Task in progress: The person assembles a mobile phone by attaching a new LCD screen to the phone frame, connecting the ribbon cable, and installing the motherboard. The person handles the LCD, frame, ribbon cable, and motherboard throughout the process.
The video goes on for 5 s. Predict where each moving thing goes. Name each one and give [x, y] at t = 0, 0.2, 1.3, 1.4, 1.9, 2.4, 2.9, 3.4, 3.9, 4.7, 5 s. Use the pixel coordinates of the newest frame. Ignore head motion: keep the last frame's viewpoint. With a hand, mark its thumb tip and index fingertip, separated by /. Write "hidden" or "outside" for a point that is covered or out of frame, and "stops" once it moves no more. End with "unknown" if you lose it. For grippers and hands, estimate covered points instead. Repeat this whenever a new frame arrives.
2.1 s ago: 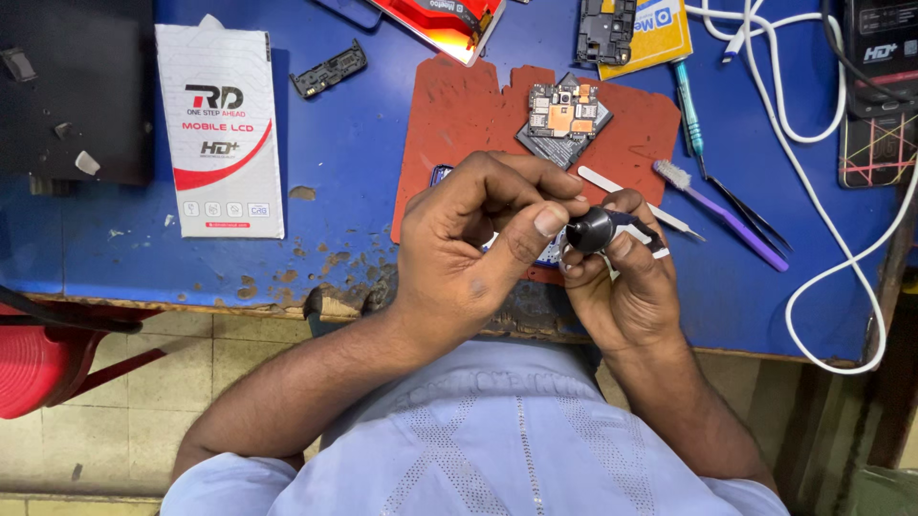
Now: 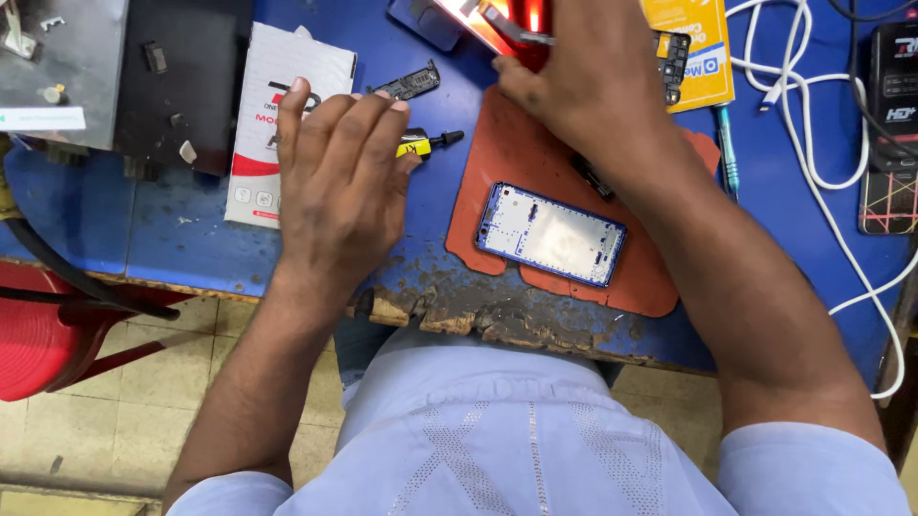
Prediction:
LCD screen with orange ribbon cable: [495, 22] [542, 38] [658, 133] [671, 136] [667, 152] [676, 154] [685, 154] [660, 163] [658, 162] [670, 177] [673, 178]
red protective film: [499, 24] [548, 46] [655, 142] [660, 148] [647, 168] [653, 171] [673, 165] [634, 182] [633, 181] [670, 180] [672, 181]
left hand: [419, 152]/[403, 103] [456, 156]/[431, 86] [584, 84]/[657, 136] [589, 99]/[658, 153] [585, 134]/[629, 167] [593, 141]/[628, 150] [610, 132]/[646, 175] [580, 149]/[573, 195] [579, 146]/[575, 191] [646, 214]/[668, 161] [642, 214]/[657, 188]
right hand: [513, 70]/outside [549, 107]/[599, 17] [707, 141]/[735, 125] [711, 134]/[736, 122] [695, 131]/[721, 116] [699, 133]/[730, 116] [696, 136]/[720, 120] [693, 135]/[716, 118] [685, 138]/[720, 122] [674, 135]/[707, 120] [669, 136]/[708, 118]

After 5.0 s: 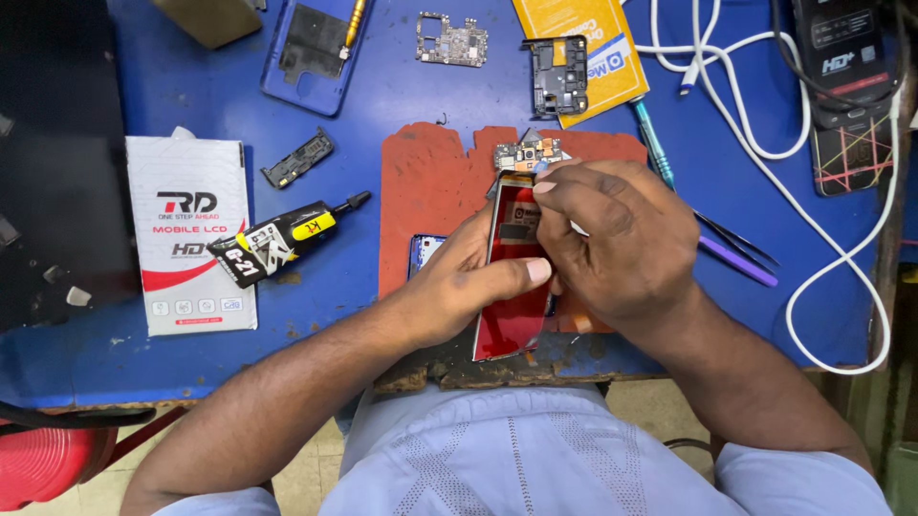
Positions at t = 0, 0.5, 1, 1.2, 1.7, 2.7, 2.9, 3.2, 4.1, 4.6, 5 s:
LCD screen with orange ribbon cable: [515, 264] [501, 269] [500, 272] [502, 272] [503, 272] [413, 173] [412, 173] [443, 187] [466, 201] stops
red protective film: [515, 267] [502, 271] [503, 272] [504, 271] [505, 272] [416, 180] [414, 182] [442, 195] [465, 209] stops
thin metal blade: hidden hidden hidden hidden hidden hidden hidden hidden [626, 143] [657, 133] [655, 117]
teal screwdriver: [654, 143] [654, 143] [654, 143] [654, 143] [654, 143] [654, 143] [654, 143] [654, 143] [638, 103] [662, 103] [662, 103]
left hand: [535, 269]/[556, 231] [534, 277]/[559, 153] [536, 288]/[559, 164] [536, 289]/[560, 166] [541, 289]/[555, 184] [414, 156]/[424, 76] [422, 153]/[441, 101] [453, 173]/[476, 132] [480, 185]/[502, 149] [482, 191]/[506, 157] [483, 193]/[505, 158]
right hand: [536, 196]/[554, 185] [528, 211]/[535, 200] [524, 212]/[531, 201] [528, 211]/[531, 202] [529, 216]/[536, 205] [669, 181]/[674, 167] [634, 230]/[646, 209] [628, 225]/[636, 209] [650, 161]/[661, 146] [677, 162]/[679, 128] [713, 107]/[714, 97]

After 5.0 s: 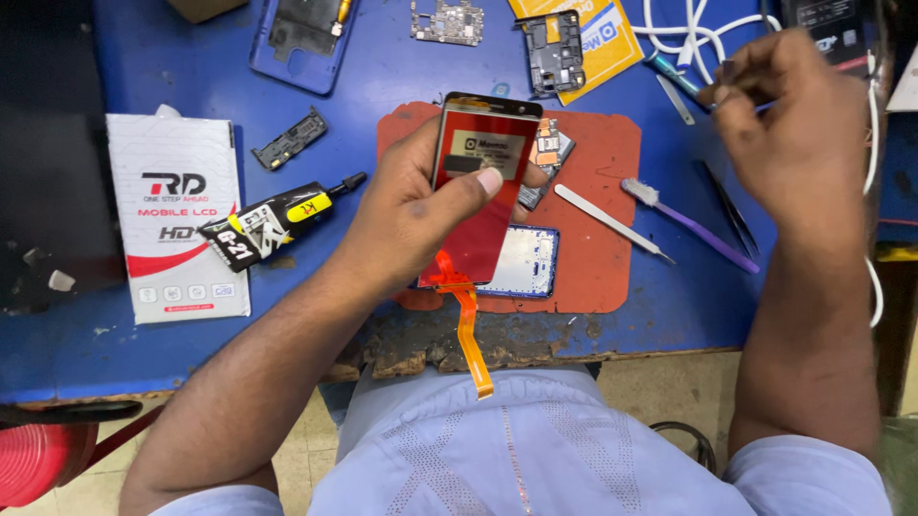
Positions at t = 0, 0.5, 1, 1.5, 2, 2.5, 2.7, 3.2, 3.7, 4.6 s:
LCD screen with orange ribbon cable: [479, 191] [503, 205] [512, 220] stops
red protective film: [478, 199] [502, 214] [512, 228] stops
thin metal blade: hidden [597, 151] [577, 150] [576, 151] [575, 153] [575, 152] [576, 151] [575, 153] [572, 159] [571, 169]
left hand: [493, 178]/[515, 139] [511, 196]/[532, 157] [525, 203]/[542, 178] [522, 208]/[542, 178] [522, 208]/[542, 178] [522, 209]/[541, 179] stops
right hand: [733, 86]/[735, 75] [605, 163]/[611, 138] [592, 169]/[600, 153] [588, 173]/[601, 153] [587, 174]/[601, 155] [585, 173]/[602, 152] [583, 170]/[598, 154] [584, 175]/[597, 157] [584, 179]/[598, 158] [572, 187]/[598, 168]

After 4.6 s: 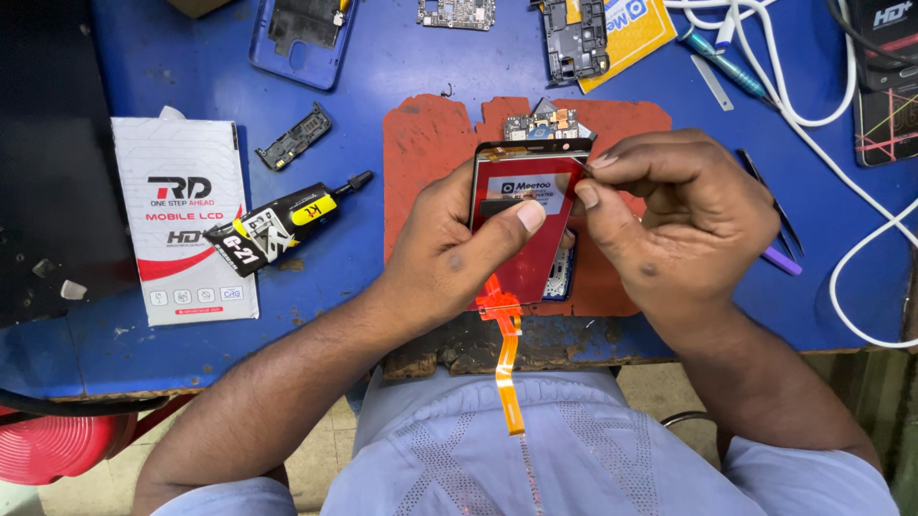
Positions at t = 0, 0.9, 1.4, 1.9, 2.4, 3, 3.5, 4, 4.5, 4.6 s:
LCD screen with orange ribbon cable: [524, 225] [509, 225] [508, 219] [497, 214] [515, 251] [501, 250] [500, 254] [489, 263] [483, 254] [483, 253]
red protective film: [524, 234] [503, 255] [502, 251] [494, 232] [509, 279] [489, 283] [488, 286] [477, 295] [468, 293] [468, 292]
thin metal blade: [584, 166] [540, 251] [588, 231] [661, 134] [688, 164] stops
left hand: [533, 211]/[549, 180] [449, 160]/[543, 159] [479, 175]/[548, 147] [478, 168]/[541, 144] [515, 210]/[579, 144] [478, 159]/[579, 151] [486, 182]/[565, 165] [496, 164]/[562, 208] [493, 156]/[567, 194] [493, 159]/[564, 190]
right hand: [585, 185]/[614, 165] [540, 237]/[572, 233] [585, 223]/[617, 215] [672, 138]/[678, 120] [510, 239]/[530, 204] [519, 226]/[519, 204] [526, 223]/[533, 209] [528, 220]/[539, 221] [517, 243]/[541, 236] [515, 248]/[544, 239]

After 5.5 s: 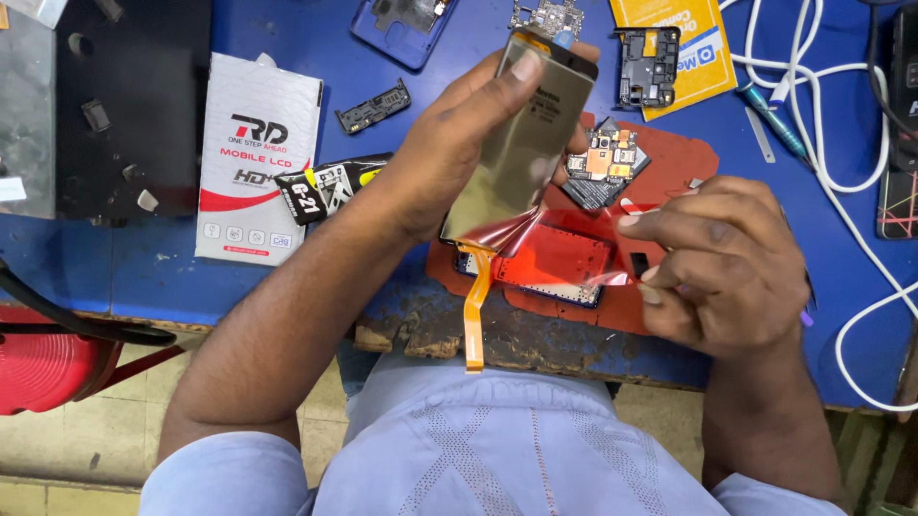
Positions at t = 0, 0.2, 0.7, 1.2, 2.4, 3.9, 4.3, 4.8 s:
LCD screen with orange ribbon cable: [518, 143] [512, 134] [528, 130] [546, 142] [816, 208] [729, 261] [707, 269] [687, 277]
red protective film: [562, 255] [595, 262] [771, 145] [770, 127] stops
blue phone frame with silver plate: [531, 265] [531, 265] [531, 265] [531, 265] [530, 243] [505, 221] stops
left hand: [527, 60]/[580, 69] [505, 33]/[572, 39] [486, 28]/[580, 66] [562, 121]/[589, 84] [481, 279]/[496, 165] [437, 272]/[466, 134] [450, 289]/[478, 140] [448, 288]/[474, 134]
right hand: [636, 265]/[673, 272] [681, 265]/[714, 264] [850, 118]/[863, 95] [836, 120]/[850, 105] [810, 284]/[847, 159] [632, 322]/[712, 222] [612, 322]/[726, 213] [593, 320]/[676, 215]

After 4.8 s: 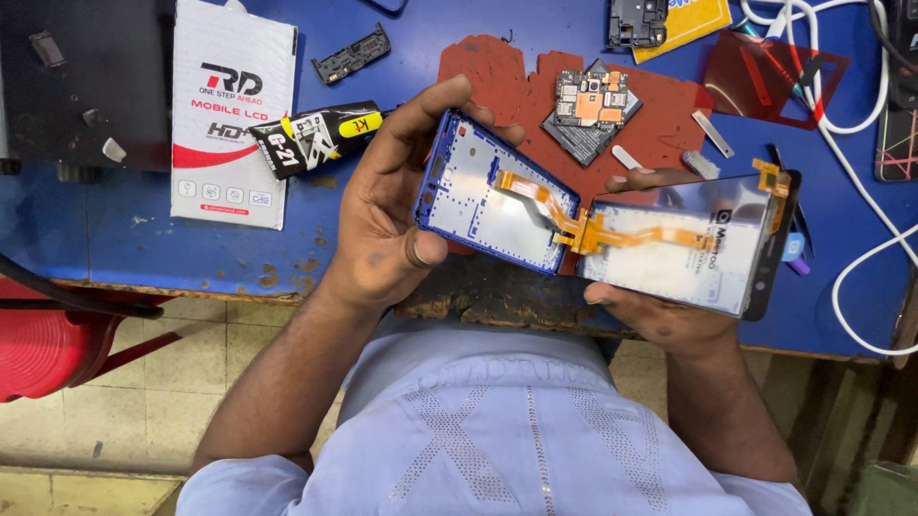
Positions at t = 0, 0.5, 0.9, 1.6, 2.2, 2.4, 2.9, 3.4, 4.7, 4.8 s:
LCD screen with orange ribbon cable: [686, 244] [672, 246] [661, 250] [646, 252] [650, 249] [660, 249] [667, 255] [623, 249] [549, 237] [549, 237]
blue phone frame with silver plate: [496, 192] [497, 196] [497, 197] [518, 203] [509, 209] [511, 207] [520, 208] [527, 214] [491, 228] [491, 228]
left hand: [437, 259]/[461, 91] [439, 267]/[462, 91] [440, 272]/[463, 93] [467, 271]/[480, 116] [456, 277]/[475, 117] [452, 278]/[471, 116] [458, 278]/[479, 119] [482, 287]/[498, 125] [483, 312]/[507, 149] [483, 312]/[508, 151]
right hand: [588, 292]/[675, 179] [578, 290]/[684, 185] [573, 293]/[705, 176] [568, 300]/[675, 224] [572, 295]/[705, 196] [576, 296]/[734, 198] [578, 301]/[730, 200] [567, 294]/[658, 206] [541, 300]/[567, 203] [540, 301]/[566, 204]

